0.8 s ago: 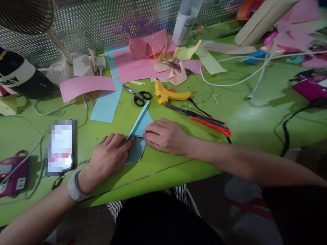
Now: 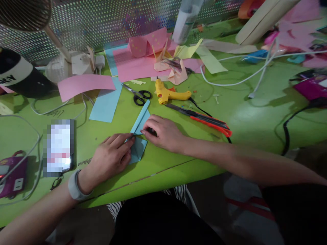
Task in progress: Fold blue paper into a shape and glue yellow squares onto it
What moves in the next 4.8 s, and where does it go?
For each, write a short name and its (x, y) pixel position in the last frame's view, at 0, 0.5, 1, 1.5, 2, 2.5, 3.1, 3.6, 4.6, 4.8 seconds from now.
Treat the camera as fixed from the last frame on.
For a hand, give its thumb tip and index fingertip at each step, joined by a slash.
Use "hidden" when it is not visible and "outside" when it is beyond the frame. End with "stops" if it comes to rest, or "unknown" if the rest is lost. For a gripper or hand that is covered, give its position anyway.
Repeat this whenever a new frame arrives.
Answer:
left hand: (129, 151)/(135, 141) (133, 149)/(137, 135) (133, 149)/(138, 135) (133, 148)/(138, 135) (133, 148)/(138, 136) (133, 148)/(137, 135) (133, 149)/(138, 135) (133, 146)/(139, 135) (134, 134)/(134, 109) (134, 134)/(134, 108)
right hand: (142, 131)/(144, 131) (143, 131)/(145, 131) (144, 131)/(142, 127) (146, 132)/(140, 126) (140, 136)/(151, 140) (143, 138)/(154, 141) (141, 135)/(158, 137) (141, 138)/(159, 139) (142, 137)/(157, 139) (142, 137)/(156, 139)

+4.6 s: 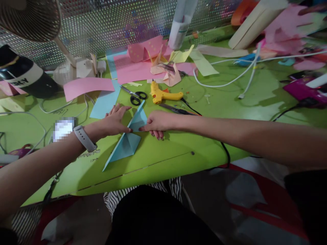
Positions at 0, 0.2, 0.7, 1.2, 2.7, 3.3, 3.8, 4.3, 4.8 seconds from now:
folded blue paper shape: (130, 133) (131, 132) (130, 132) (131, 132) (130, 132) (132, 132) (114, 127) (114, 117) (107, 118)
left hand: (130, 131)/(131, 108) (130, 131)/(130, 108) (133, 131)/(133, 107) (129, 131)/(130, 106) (129, 132)/(134, 105) (133, 155)/(140, 147) (118, 155)/(122, 146) (116, 135)/(123, 131) (103, 121)/(123, 115)
right hand: (137, 133)/(150, 135) (136, 134)/(149, 136) (137, 134)/(149, 135) (136, 134)/(151, 135) (136, 133)/(150, 135) (137, 116)/(134, 113) (132, 116)/(133, 116) (138, 115)/(138, 116) (132, 135)/(125, 133)

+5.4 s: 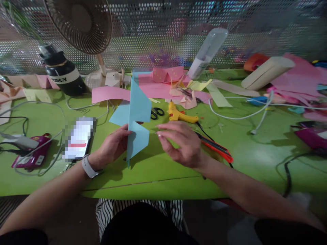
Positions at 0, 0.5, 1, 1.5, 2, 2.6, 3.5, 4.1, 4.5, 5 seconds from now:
folded blue paper shape: (136, 122) (146, 130) (145, 150) (145, 133) (147, 141) (139, 143) (141, 147) stops
left hand: (133, 132)/(140, 125) (144, 142)/(145, 139) (137, 142)/(150, 150) (131, 129)/(132, 114) (132, 135)/(137, 133) (132, 142)/(137, 138) (135, 154)/(135, 154) (136, 154)/(134, 156) (131, 155)/(133, 154) (135, 154)/(133, 155)
right hand: (160, 139)/(156, 136) (160, 132)/(161, 131) (154, 135)/(149, 125) (158, 129)/(162, 126) (162, 154)/(161, 157) (144, 151)/(141, 150) (145, 148)/(141, 148) (144, 142)/(142, 143) (143, 158)/(142, 150) (141, 154)/(144, 155)

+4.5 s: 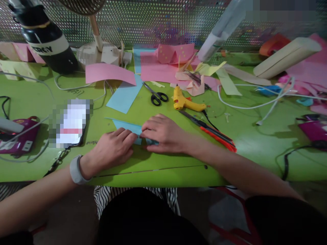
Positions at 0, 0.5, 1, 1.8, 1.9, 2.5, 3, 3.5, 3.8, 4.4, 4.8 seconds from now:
left hand: (130, 143)/(132, 142) (134, 142)/(132, 143) (130, 143)/(135, 144) (134, 139)/(132, 142) (133, 139)/(131, 140) (132, 139)/(133, 130) (131, 142)/(132, 135) (136, 153)/(141, 146) (146, 172)/(143, 147) stops
right hand: (143, 145)/(142, 138) (141, 141)/(144, 143) (144, 134)/(144, 132) (146, 133)/(144, 131) (145, 133)/(144, 131) (142, 136)/(144, 131) (140, 137)/(143, 134) (140, 137)/(142, 136) (141, 136)/(142, 135) (142, 134)/(146, 130) (142, 133)/(146, 128)

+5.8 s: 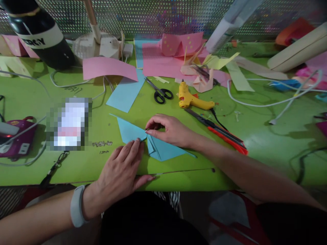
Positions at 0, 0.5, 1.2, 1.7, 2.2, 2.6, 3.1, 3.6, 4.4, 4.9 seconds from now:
left hand: (154, 177)/(143, 147) (155, 175)/(143, 142) (158, 178)/(143, 142) (160, 177)/(142, 143) (158, 176)/(142, 142) (154, 174)/(140, 141) (131, 148)/(128, 144) (140, 139)/(133, 145) (141, 141)/(134, 145) (140, 142)/(131, 147)
right hand: (147, 132)/(146, 131) (146, 132)/(147, 131) (146, 133)/(147, 132) (146, 135)/(147, 131) (143, 137)/(146, 131) stops

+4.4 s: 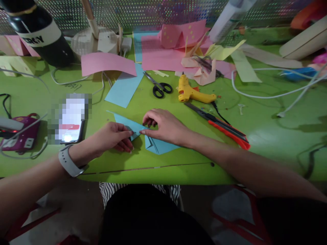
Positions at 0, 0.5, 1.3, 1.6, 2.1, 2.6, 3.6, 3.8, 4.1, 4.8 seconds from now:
left hand: (138, 135)/(131, 140) (137, 137)/(129, 141) (145, 163)/(136, 134) (144, 164)/(137, 136) (144, 165)/(137, 136) (143, 165)/(137, 137) (131, 164)/(130, 141) (129, 162)/(127, 142) (140, 171)/(138, 145) (142, 175)/(136, 145)

